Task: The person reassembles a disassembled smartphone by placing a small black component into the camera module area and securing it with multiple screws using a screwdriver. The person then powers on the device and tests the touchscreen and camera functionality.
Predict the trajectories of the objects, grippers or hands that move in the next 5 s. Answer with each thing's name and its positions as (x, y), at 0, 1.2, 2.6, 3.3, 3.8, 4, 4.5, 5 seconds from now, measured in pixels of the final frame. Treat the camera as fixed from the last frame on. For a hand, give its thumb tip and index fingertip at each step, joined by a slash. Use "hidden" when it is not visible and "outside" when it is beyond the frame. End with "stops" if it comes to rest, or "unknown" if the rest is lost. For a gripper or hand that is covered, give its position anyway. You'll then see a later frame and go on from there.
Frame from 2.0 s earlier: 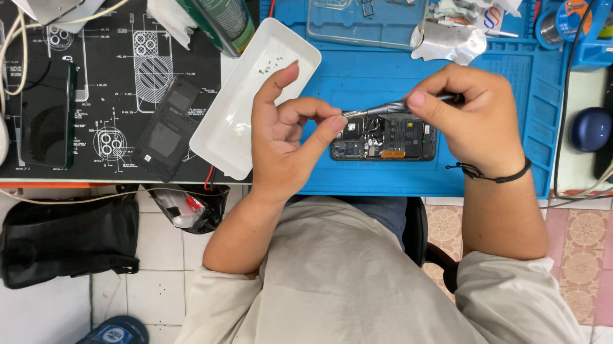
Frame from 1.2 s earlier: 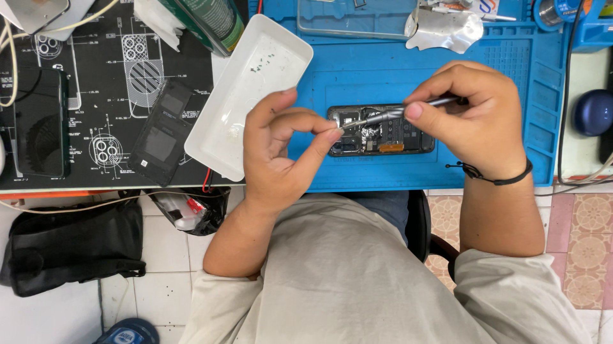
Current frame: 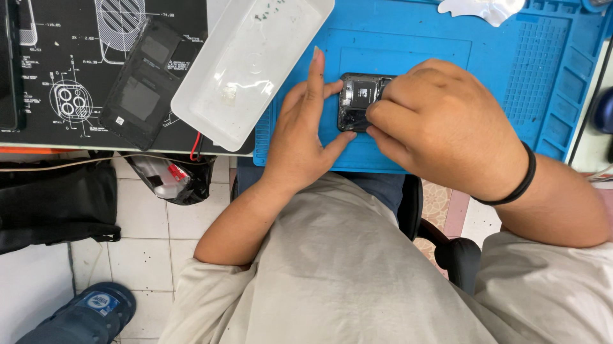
gray metal precision screwdriver: hidden hidden hidden outside (437, 34) (440, 66) (447, 77) (467, 88)
black smartphone with open back: (385, 103) (373, 95) (380, 92) (395, 107) (405, 107) stops
tiny screw: hidden hidden hidden outside (359, 50) (359, 87) (368, 88) (385, 93)
left hand: (354, 135)/(314, 52) (360, 131)/(316, 52) (356, 135)/(321, 49) (353, 136)/(347, 104) (345, 127)/(316, 87) (348, 113)/(291, 39) (361, 102)/(313, 42) (375, 135)/(324, 43)
right hand: (373, 132)/(385, 123) (362, 130)/(368, 113) (364, 131)/(379, 126) outside (456, 23)/(458, 28) (466, 55)/(468, 55) (458, 73)/(472, 69) (462, 101)/(485, 83)

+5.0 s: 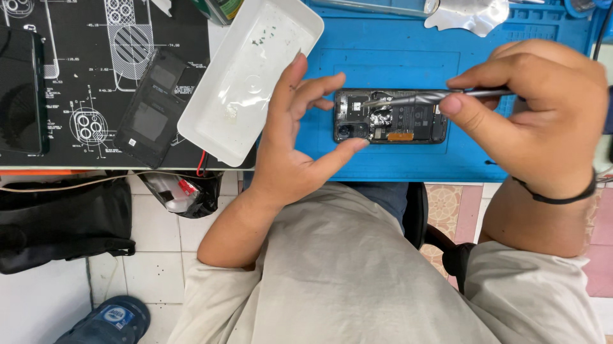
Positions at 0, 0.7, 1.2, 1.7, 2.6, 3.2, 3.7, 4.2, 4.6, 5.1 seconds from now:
gray metal precision screwdriver: (439, 97) hidden hidden hidden (410, 74) (453, 99) (326, 20) (366, 28) (413, 81) (413, 93)
black smartphone with open back: (391, 117) (363, 115) (358, 125) (353, 121) (391, 115) (385, 117) (382, 117) (387, 116) stops
tiny screw: hidden hidden hidden hidden hidden hidden (277, 34) (297, 43) (354, 94) (341, 105)
left hand: (358, 143)/(301, 64) (351, 145)/(303, 62) (351, 143)/(305, 62) (350, 145)/(307, 63) (353, 146)/(307, 64) (353, 147)/(310, 66) (349, 151)/(334, 90) (336, 132)/(322, 98) (333, 127)/(263, 57) (335, 112)/(260, 39)
right hand: (435, 108)/(454, 92) (356, 119)/(365, 109) (347, 118)/(340, 100) (344, 115)/(363, 104) (414, 87)/(427, 67) (466, 100)/(472, 101) (331, 27)/(325, 8) (371, 25)/(379, 13) (438, 72)/(433, 72) (426, 93)/(437, 86)

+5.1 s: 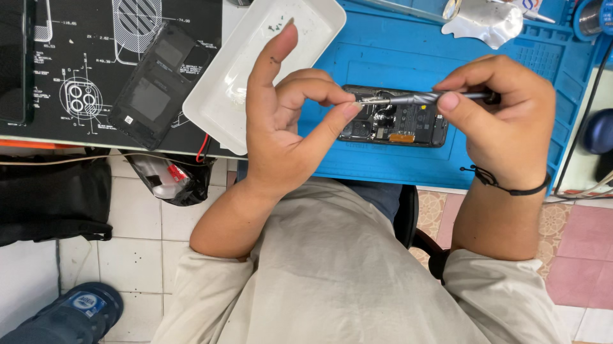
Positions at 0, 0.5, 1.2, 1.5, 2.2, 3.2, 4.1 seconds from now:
gray metal precision screwdriver: (427, 97) (436, 119) (438, 130) (438, 95) (393, 94) hidden hidden
tiny screw: (357, 102) (371, 122) (373, 135) hidden hidden hidden hidden
left hand: (352, 108)/(289, 23) (367, 127)/(339, 70) (374, 143)/(367, 91) (374, 157)/(370, 85) (364, 154)/(345, 53) (365, 153)/(347, 56) (366, 154)/(348, 60)
right hand: (441, 98)/(451, 93) (450, 110)/(457, 115) (446, 128)/(457, 118) (439, 102)/(450, 96) (397, 91)/(409, 75) (389, 88)/(406, 74) (391, 102)/(419, 78)

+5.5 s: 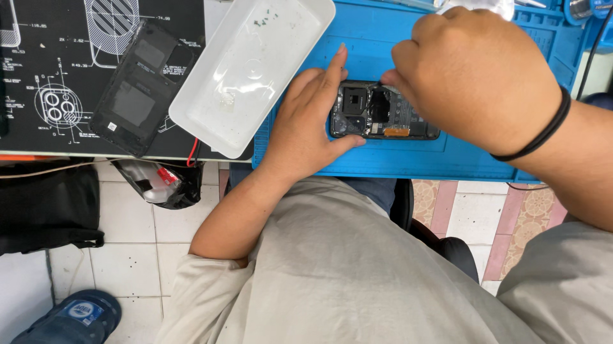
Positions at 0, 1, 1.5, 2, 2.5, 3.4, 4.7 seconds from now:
left hand: (363, 146)/(341, 47) (362, 145)/(343, 51) (364, 145)/(344, 49) (363, 145)/(343, 55) (365, 147)/(345, 58) stops
right hand: (392, 85)/(424, 69) (391, 88)/(422, 65) (391, 89)/(425, 74) (410, 93)/(422, 77) (405, 95)/(411, 78) (404, 96)/(415, 83) (383, 93)/(415, 76)

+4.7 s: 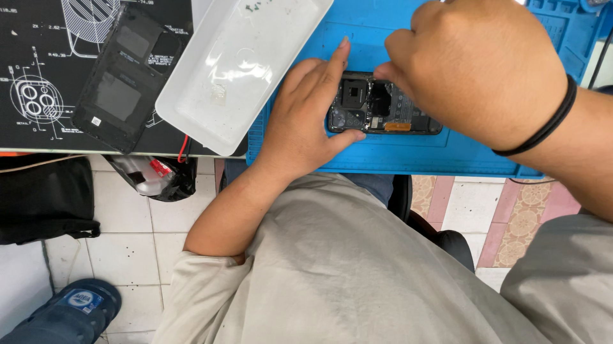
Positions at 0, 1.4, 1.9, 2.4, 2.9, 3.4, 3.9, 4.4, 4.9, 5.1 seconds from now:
black smartphone with open back: (385, 103) (398, 108) (453, 72) (462, 46) (473, 53) (440, 44) (400, 50) (394, 45) (389, 50) (390, 50)
left hand: (363, 137)/(345, 42) (364, 141)/(356, 37) (374, 141)/(330, 27) (419, 154)/(412, 36) (425, 160)/(407, 33) (409, 112)/(404, 36) (378, 97)/(370, 30) (364, 97)/(362, 35) (356, 90)/(359, 31) (355, 91)/(358, 33)
right hand: (388, 79)/(424, 59) (418, 144)/(437, 76) (488, 117)/(437, 60) (542, 47)/(424, 41) (542, 35)/(439, 32) (495, 67)/(419, 57) (424, 75)/(415, 83) (409, 101)/(413, 65) (381, 111)/(407, 63) (369, 108)/(409, 63)

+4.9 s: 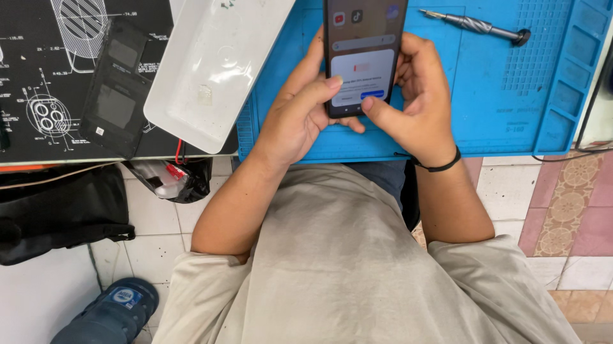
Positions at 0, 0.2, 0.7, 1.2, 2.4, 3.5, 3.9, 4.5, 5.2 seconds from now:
right hand: (365, 100)/(387, 48) (352, 98)/(387, 47) (370, 99)/(390, 53) (378, 97)/(392, 55) (386, 90)/(391, 55) (379, 87)/(392, 58) (381, 85)/(392, 59) (382, 83)/(391, 60) (386, 79)/(390, 60)

